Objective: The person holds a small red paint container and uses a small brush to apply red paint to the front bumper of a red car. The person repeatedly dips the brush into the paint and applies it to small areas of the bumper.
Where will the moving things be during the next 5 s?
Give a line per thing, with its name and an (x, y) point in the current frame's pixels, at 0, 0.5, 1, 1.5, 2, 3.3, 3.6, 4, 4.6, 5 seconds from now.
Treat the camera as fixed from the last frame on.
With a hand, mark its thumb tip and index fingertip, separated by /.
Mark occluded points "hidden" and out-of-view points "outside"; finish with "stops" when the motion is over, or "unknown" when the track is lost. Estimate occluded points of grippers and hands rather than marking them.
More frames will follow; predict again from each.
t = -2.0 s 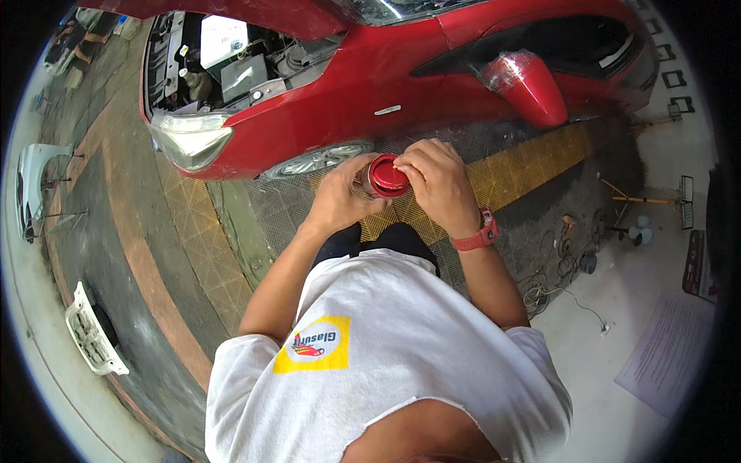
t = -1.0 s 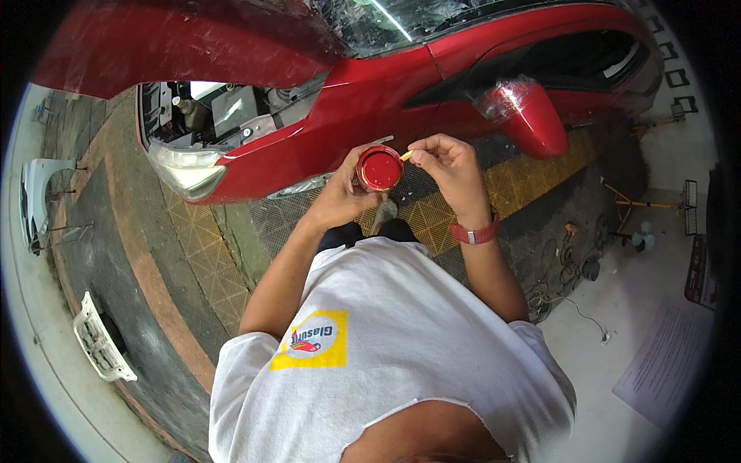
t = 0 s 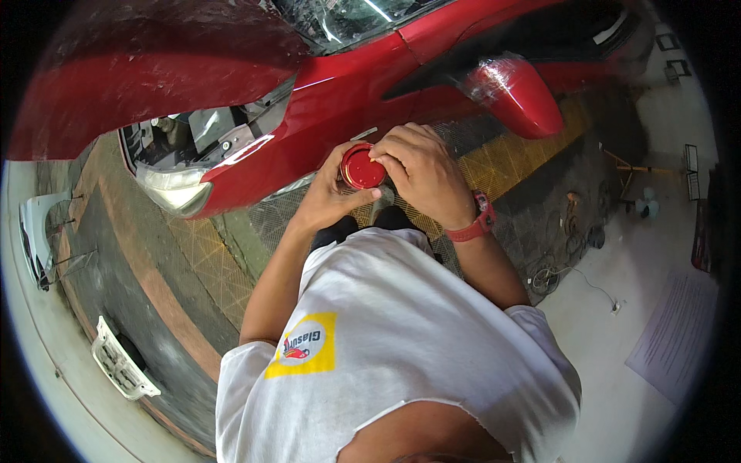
small red paint container: (362, 168) (338, 182) (328, 194) stops
small yellow touch-up brush: (373, 159) (426, 84) (416, 73) (413, 68) (416, 69) (415, 67) (417, 71) (415, 67) stops
left hand: (381, 195)/(363, 144) (358, 211)/(333, 155) (354, 222)/(317, 164) stops
right hand: (382, 154)/(380, 152) (429, 90)/(430, 85) (413, 77)/(416, 77) (412, 73)/(414, 72) (414, 72)/(417, 71) (413, 71)/(417, 70) (415, 75)/(418, 74) (413, 72)/(416, 70) (412, 68)/(414, 67) (413, 65)/(415, 65)

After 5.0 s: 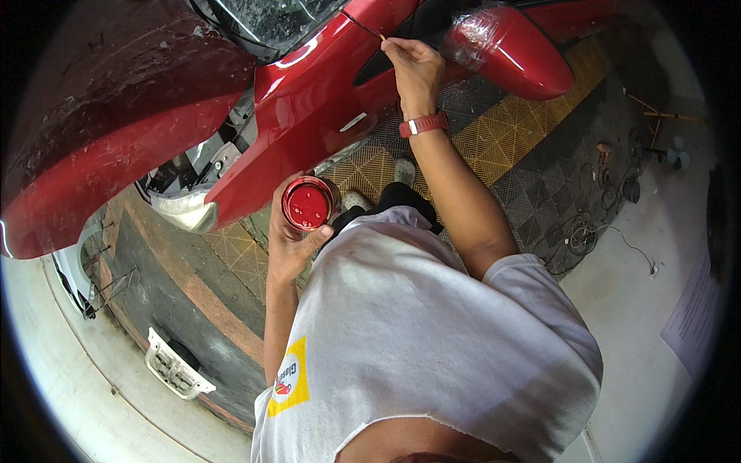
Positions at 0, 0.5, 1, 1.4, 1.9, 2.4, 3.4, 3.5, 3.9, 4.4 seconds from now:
small yellow touch-up brush: (383, 38) (389, 39) (385, 38) (384, 39) (393, 44) (386, 41) (388, 35) (388, 34) (362, 40) (345, 47)
right hand: (382, 40)/(385, 39) (387, 44)/(391, 42) (384, 43)/(388, 40) (381, 42)/(384, 41) (392, 49)/(396, 47) (385, 46)/(388, 43) (387, 41)/(392, 38) (387, 39)/(391, 37) (365, 46)/(369, 43) (352, 52)/(354, 51)

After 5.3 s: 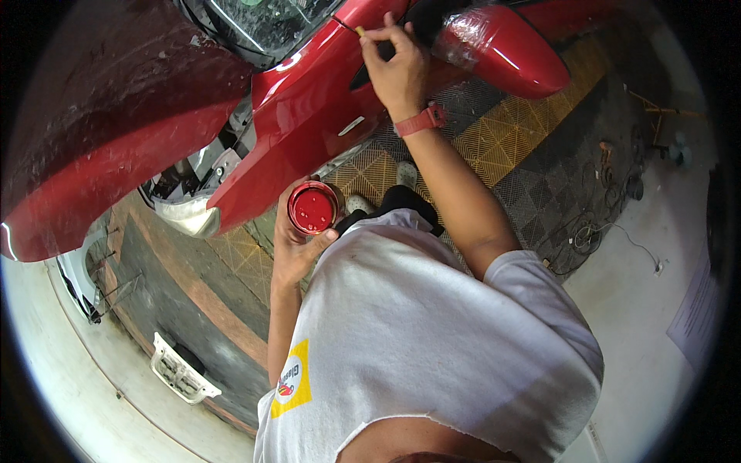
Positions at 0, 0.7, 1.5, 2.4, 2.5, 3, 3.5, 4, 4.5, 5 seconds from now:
small red paint container: (314, 208) (312, 209) (313, 210) (324, 198) (330, 192) (339, 187) (332, 197) stops
small yellow touch-up brush: (360, 31) (383, 8) (383, 9) (366, 106) (345, 153) (334, 180) (399, 22) (389, 19) (397, 17) (393, 24)
left hand: (339, 232)/(303, 180) (338, 233)/(302, 181) (340, 235)/(304, 182) (352, 224)/(315, 170) (357, 219)/(322, 164) (367, 217)/(337, 158) (356, 223)/(324, 169) stops
right hand: (366, 36)/(369, 33) (380, 11)/(384, 11) (383, 13)/(386, 13) (371, 114)/(368, 104) (358, 149)/(350, 140) (347, 179)/(346, 176) (404, 29)/(403, 23) (394, 26)/(392, 19) (402, 23)/(401, 17) (397, 30)/(397, 25)

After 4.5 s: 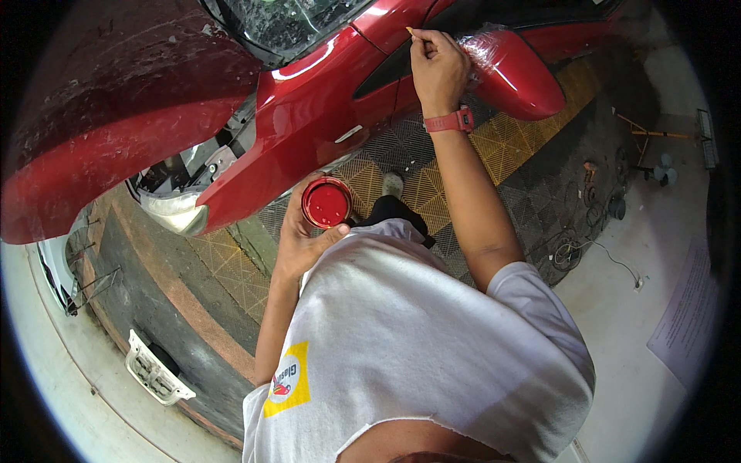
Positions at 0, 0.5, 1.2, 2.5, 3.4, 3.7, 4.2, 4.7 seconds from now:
small red paint container: (326, 203) (327, 203) (325, 206) (326, 202) (331, 196) (333, 202) (335, 218) (360, 235)
small yellow touch-up brush: (410, 31) (405, 37) (390, 48) (410, 34) (330, 192) (329, 200) (330, 218) (359, 235)
left hand: (351, 229)/(320, 175) (350, 229)/(321, 177) (349, 233)/(318, 179) (348, 228)/(319, 177) (357, 224)/(327, 168) (354, 232)/(329, 174) (351, 250)/(334, 191) (372, 268)/(367, 211)
right hand: (414, 38)/(414, 32) (409, 44)/(409, 38) (392, 54)/(392, 50) (411, 42)/(412, 35) (345, 194)/(333, 190) (343, 199)/(332, 196) (342, 218)/(333, 215) (372, 240)/(367, 234)

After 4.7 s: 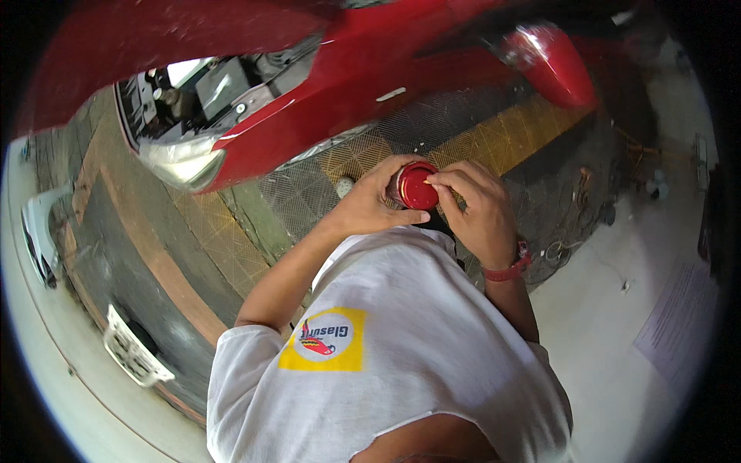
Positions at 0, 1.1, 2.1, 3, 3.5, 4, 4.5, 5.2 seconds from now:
small red paint container: (416, 186) (590, 226) (632, 131) (595, 103) (548, 103) stops
small yellow touch-up brush: (427, 181) (610, 232) (653, 138) (592, 80) (568, 67) stops
left hand: (427, 221)/(423, 164) (586, 248)/(592, 219) (636, 146)/(632, 122) (604, 112)/(587, 92) (554, 109)/(542, 94) stops
right hand: (440, 187)/(436, 179) (610, 237)/(612, 233) (654, 141)/(653, 137) (593, 82)/(592, 79) (568, 69)/(569, 68) stops

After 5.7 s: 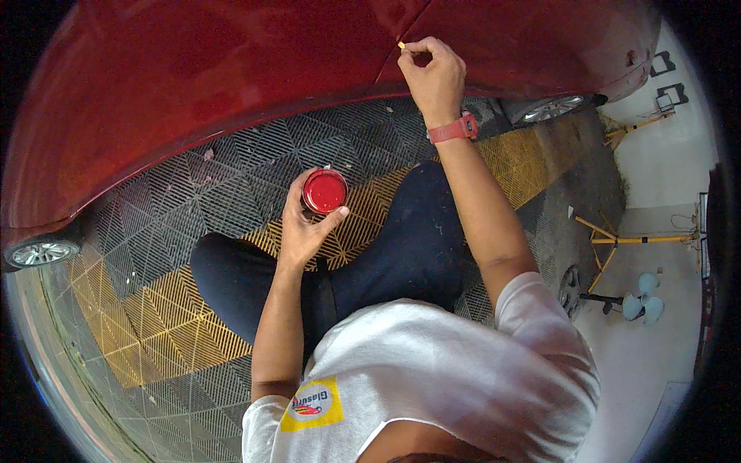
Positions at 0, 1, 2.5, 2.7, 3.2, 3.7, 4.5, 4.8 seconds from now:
small yellow touch-up brush: (402, 46) (334, 190) (393, 58) (393, 58) (393, 59) (393, 66) (389, 72) (387, 76)
right hand: (404, 51)/(411, 51) (341, 192)/(341, 188) (396, 62)/(401, 59) (397, 62)/(401, 59) (396, 63)/(400, 61) (395, 70)/(400, 64) (392, 75)/(396, 73) (391, 78)/(395, 76)

